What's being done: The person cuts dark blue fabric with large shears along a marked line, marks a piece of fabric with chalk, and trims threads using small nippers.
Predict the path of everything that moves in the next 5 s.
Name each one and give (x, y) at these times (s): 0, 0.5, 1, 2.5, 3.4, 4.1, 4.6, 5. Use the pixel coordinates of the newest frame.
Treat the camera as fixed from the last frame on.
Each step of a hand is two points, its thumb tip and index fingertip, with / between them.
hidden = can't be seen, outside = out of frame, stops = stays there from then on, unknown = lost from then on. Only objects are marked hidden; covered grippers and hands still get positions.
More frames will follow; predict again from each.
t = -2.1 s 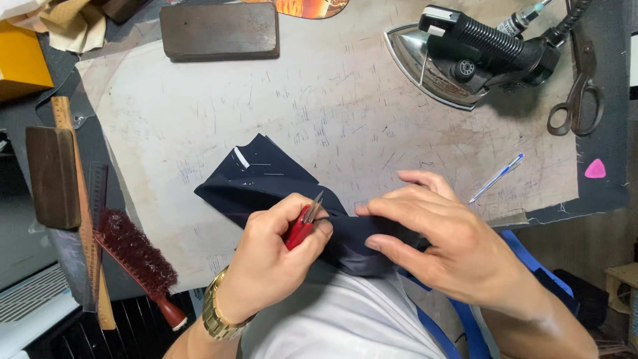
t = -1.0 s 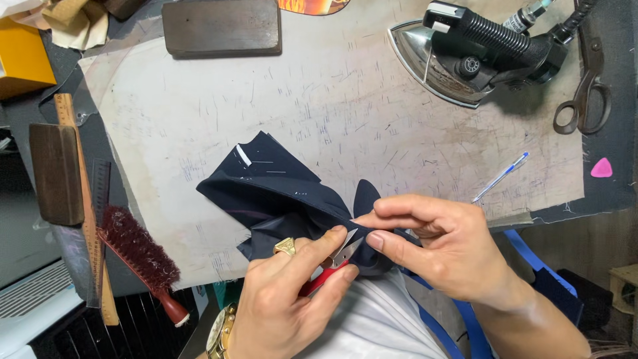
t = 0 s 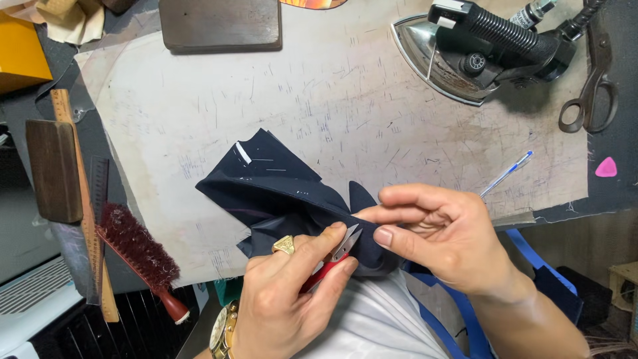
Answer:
red-handled thread nippers: (332, 259) (332, 258) (330, 254) (330, 258) (328, 246) (333, 259) stops
left hand: (351, 259)/(338, 226) (351, 258)/(340, 223) (347, 252)/(336, 223) (350, 258)/(334, 221) (346, 246)/(328, 210) (355, 261)/(339, 219) (354, 262)/(339, 218) (355, 254)/(334, 217)
right hand: (384, 239)/(380, 201) (386, 240)/(382, 203) (380, 244)/(380, 212) (393, 229)/(385, 188) (384, 244)/(374, 208) (392, 230)/(387, 192) (392, 233)/(387, 195) (386, 236)/(381, 204)

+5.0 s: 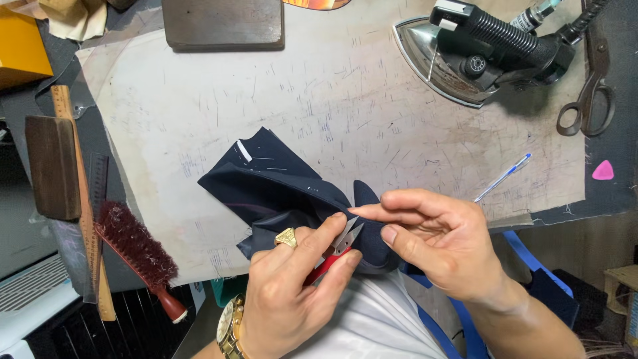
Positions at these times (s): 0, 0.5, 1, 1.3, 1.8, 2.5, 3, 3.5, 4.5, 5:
red-handled thread nippers: (334, 252) (314, 236) (302, 219) (335, 263) (336, 258) (331, 252) (333, 253) (332, 251) (331, 244) (329, 237)
dark blue fabric piece: (301, 200) (297, 191) (322, 210) (304, 204) (304, 203) (302, 203) (304, 201) (302, 201) (302, 201) (307, 197)
left hand: (356, 252)/(336, 216) (353, 250)/(316, 195) (329, 230)/(306, 177) (358, 267)/(345, 227) (356, 260)/(344, 222) (350, 252)/(343, 229) (354, 254)/(340, 219) (352, 253)/(338, 218) (348, 242)/(339, 217) (350, 240)/(338, 210)
right hand: (387, 235)/(382, 204) (394, 229)/(386, 192) (376, 229)/(374, 198) (379, 222)/(380, 196) (380, 228)/(382, 201) (381, 229)/(382, 205) (387, 226)/(380, 194) (384, 232)/(377, 206) (382, 226)/(379, 205) (379, 215)/(379, 181)

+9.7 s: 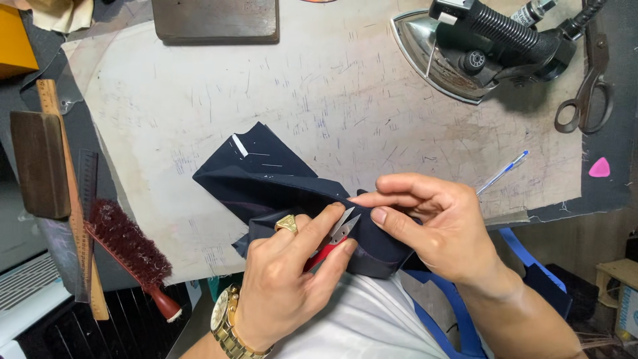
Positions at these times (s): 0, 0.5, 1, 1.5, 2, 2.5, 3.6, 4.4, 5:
red-handled thread nippers: (332, 239) (323, 234) (292, 216) (318, 250) (332, 250) (330, 246) (328, 241) (331, 245) (329, 239)
dark blue fabric piece: (302, 196) (299, 194) (315, 204) (300, 199) stops
left hand: (351, 240)/(336, 204) (344, 236)/(332, 205) (321, 217)/(309, 229) (340, 253)/(325, 214) (353, 254)/(337, 217) (348, 244)/(336, 218) (347, 238)/(332, 211) (348, 243)/(335, 209) (346, 235)/(336, 211)
right hand: (376, 214)/(376, 190) (370, 220)/(377, 181) (359, 232)/(354, 199) (367, 223)/(369, 187) (369, 227)/(373, 195) (368, 230)/(370, 201) (371, 228)/(371, 198) (378, 223)/(377, 190) (376, 221)/(376, 189)

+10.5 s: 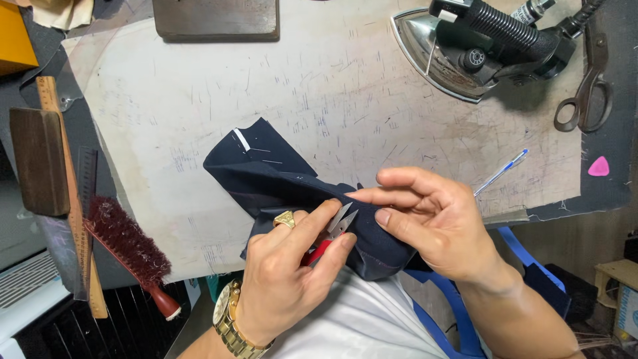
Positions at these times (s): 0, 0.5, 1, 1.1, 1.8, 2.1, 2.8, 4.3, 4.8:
red-handled thread nippers: (330, 235) (330, 237) (331, 236) (330, 236) (328, 235) (325, 232) (295, 218) (330, 246) (331, 244)
dark blue fabric piece: (306, 194) (305, 194) (306, 194) (306, 194) (306, 194) (304, 195) (316, 209) (304, 197) (305, 197)
left hand: (350, 234)/(335, 202) (350, 238)/(333, 200) (351, 237)/(335, 201) (351, 237)/(334, 199) (349, 234)/(333, 200) (341, 228)/(333, 206) (322, 219)/(313, 232) (351, 245)/(336, 212) (352, 243)/(338, 211)
right hand: (381, 218)/(377, 183) (379, 214)/(378, 179) (381, 215)/(378, 181) (382, 215)/(378, 179) (379, 220)/(376, 188) (376, 222)/(374, 189) (364, 235)/(359, 202) (370, 223)/(370, 192) (373, 224)/(373, 193)

